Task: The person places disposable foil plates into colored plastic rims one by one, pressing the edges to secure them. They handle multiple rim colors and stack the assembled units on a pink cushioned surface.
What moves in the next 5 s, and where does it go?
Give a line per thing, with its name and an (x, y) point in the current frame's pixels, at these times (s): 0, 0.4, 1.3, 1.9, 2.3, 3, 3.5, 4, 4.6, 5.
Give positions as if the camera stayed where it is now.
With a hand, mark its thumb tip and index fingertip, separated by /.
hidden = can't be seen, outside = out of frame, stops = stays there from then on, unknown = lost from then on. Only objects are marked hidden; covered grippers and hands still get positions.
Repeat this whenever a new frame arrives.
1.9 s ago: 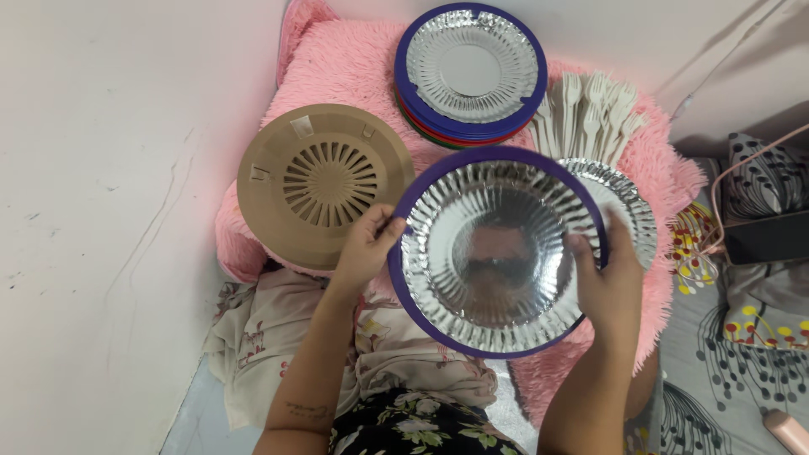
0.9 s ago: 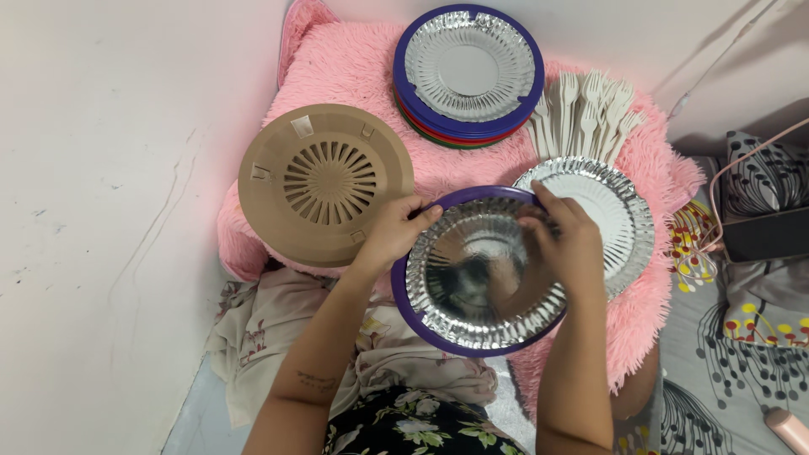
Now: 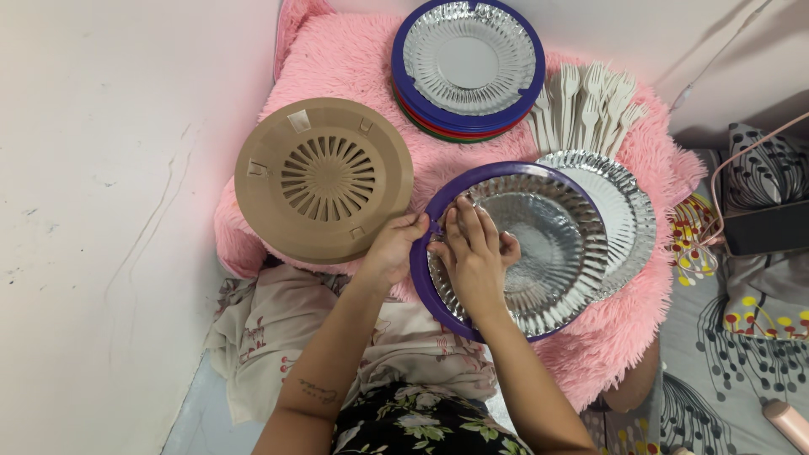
purple plastic plate holder: (508, 252) (498, 248) (465, 254) (463, 263) (456, 249) (464, 226) (444, 188) (442, 193) (474, 212) (483, 216)
silver foil plate: (517, 255) (505, 248) (465, 254) (463, 265) (458, 252) (465, 226) (445, 188) (444, 194) (477, 214) (487, 218)
left hand: (425, 214)/(436, 220) (425, 211)/(427, 209) (423, 184)/(428, 176) (423, 210)/(425, 192) (411, 201)/(400, 186) (404, 185)/(401, 185) (365, 165)/(359, 163) (369, 181)/(356, 170) (395, 190)/(404, 192) (399, 192)/(414, 196)
right hand: (431, 243)/(451, 210) (436, 249)/(456, 209) (544, 230)/(535, 218) (534, 248)/(524, 209) (523, 230)/(525, 197) (529, 204)/(538, 173) (487, 247)/(515, 217) (493, 251)/(523, 210) (401, 223)/(416, 182) (414, 223)/(424, 191)

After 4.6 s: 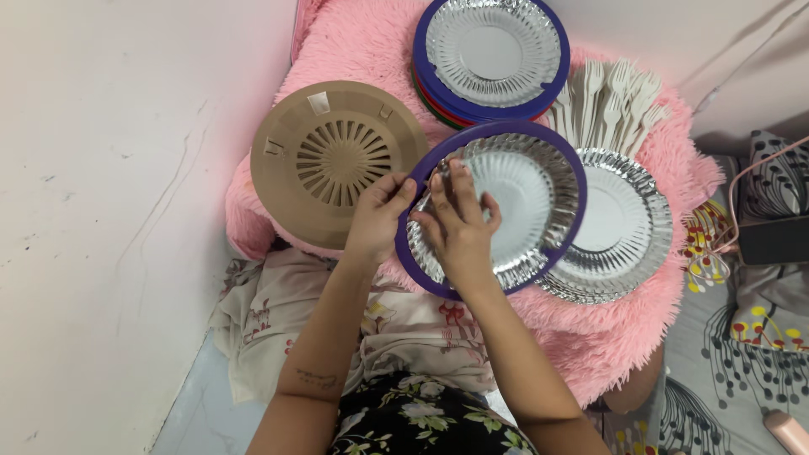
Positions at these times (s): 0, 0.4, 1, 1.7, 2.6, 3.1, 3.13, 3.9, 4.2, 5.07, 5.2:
purple plastic plate holder: (490, 210) (499, 214) (511, 223) (492, 232) (516, 253) (541, 243) (541, 243) (543, 237) (527, 237) (506, 225) (497, 225)
silver foil plate: (494, 212) (503, 217) (514, 225) (494, 234) (517, 253) (543, 246) (543, 246) (545, 240) (531, 239) (507, 226) (497, 226)
left hand: (411, 183)/(421, 185) (415, 185)/(430, 189) (418, 188)/(430, 190) (409, 197)/(401, 168) (445, 198)/(455, 198) (447, 206)/(464, 207) (447, 207)/(465, 207) (445, 205)/(463, 200) (448, 207)/(464, 199) (421, 197)/(424, 180) (416, 195)/(420, 182)
right hand: (417, 216)/(435, 176) (428, 217)/(441, 185) (433, 222)/(440, 187) (568, 199)/(594, 171) (497, 210)/(500, 172) (441, 241)/(470, 200) (442, 241)/(471, 200) (454, 233)/(467, 210) (454, 234)/(465, 215) (584, 230)/(620, 200) (573, 237)/(595, 203)

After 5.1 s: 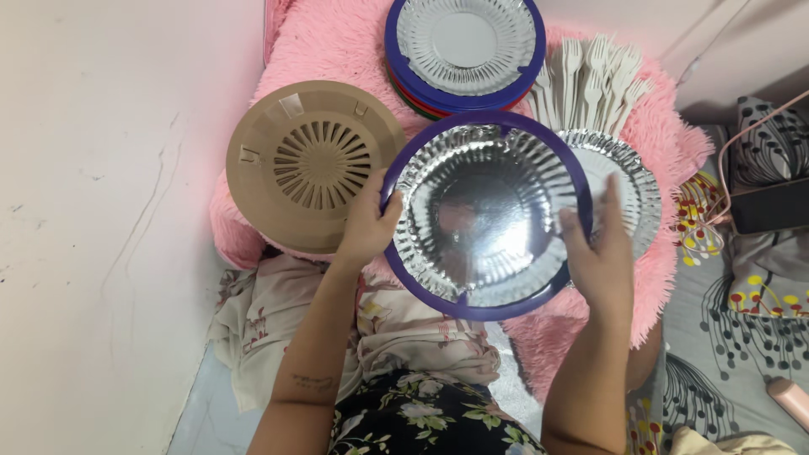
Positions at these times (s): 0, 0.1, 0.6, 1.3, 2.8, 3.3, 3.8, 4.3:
purple plastic plate holder: (485, 215) (477, 215) (473, 205) (428, 158) (471, 16) stops
silver foil plate: (485, 216) (477, 217) (474, 207) (428, 157) (471, 15) stops
tan plastic plate holder: (319, 164) (319, 164) (319, 164) (319, 164) (300, 155) (408, 180) (496, 195) (492, 204)
silver foil plate: (585, 206) (585, 206) (585, 206) (585, 206) (568, 207) (632, 193) (519, 194) (496, 202)
left hand: (401, 193)/(402, 175) (395, 191)/(399, 177) (390, 185)/(389, 187) (351, 184)/(339, 163) (235, 166)/(225, 159) (329, 174)/(333, 169) (407, 174)/(415, 179) (411, 184)/(413, 180)
right hand: (568, 212)/(603, 178) (558, 219)/(579, 183) (542, 223)/(566, 187) (522, 195)/(540, 161) (626, 228)/(651, 222) (716, 238)/(725, 228) (559, 217)/(595, 198) (541, 217)/(602, 186)

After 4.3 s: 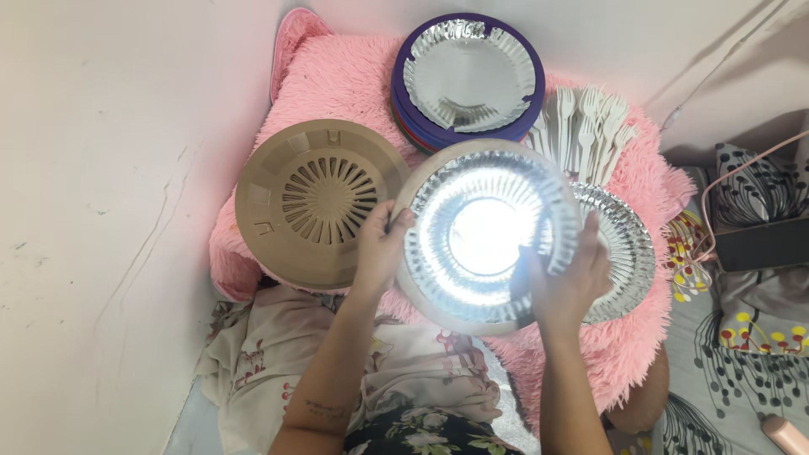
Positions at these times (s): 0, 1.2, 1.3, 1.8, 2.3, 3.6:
tan plastic plate holder: (487, 238) (464, 275) (463, 282) (475, 265) (496, 260) (492, 238)
silver foil plate: (490, 236) (467, 280) (466, 284) (479, 267) (494, 260) (482, 235)
left hand: (409, 215)/(411, 212) (437, 209)/(436, 207) (434, 214)/(439, 206) (428, 213)/(438, 213) (426, 217)/(437, 216) (392, 199)/(406, 190)
right hand: (534, 248)/(589, 219) (515, 226)/(516, 196) (507, 222)/(511, 190) (499, 210)/(526, 182) (417, 250)/(456, 204) (518, 265)/(557, 221)

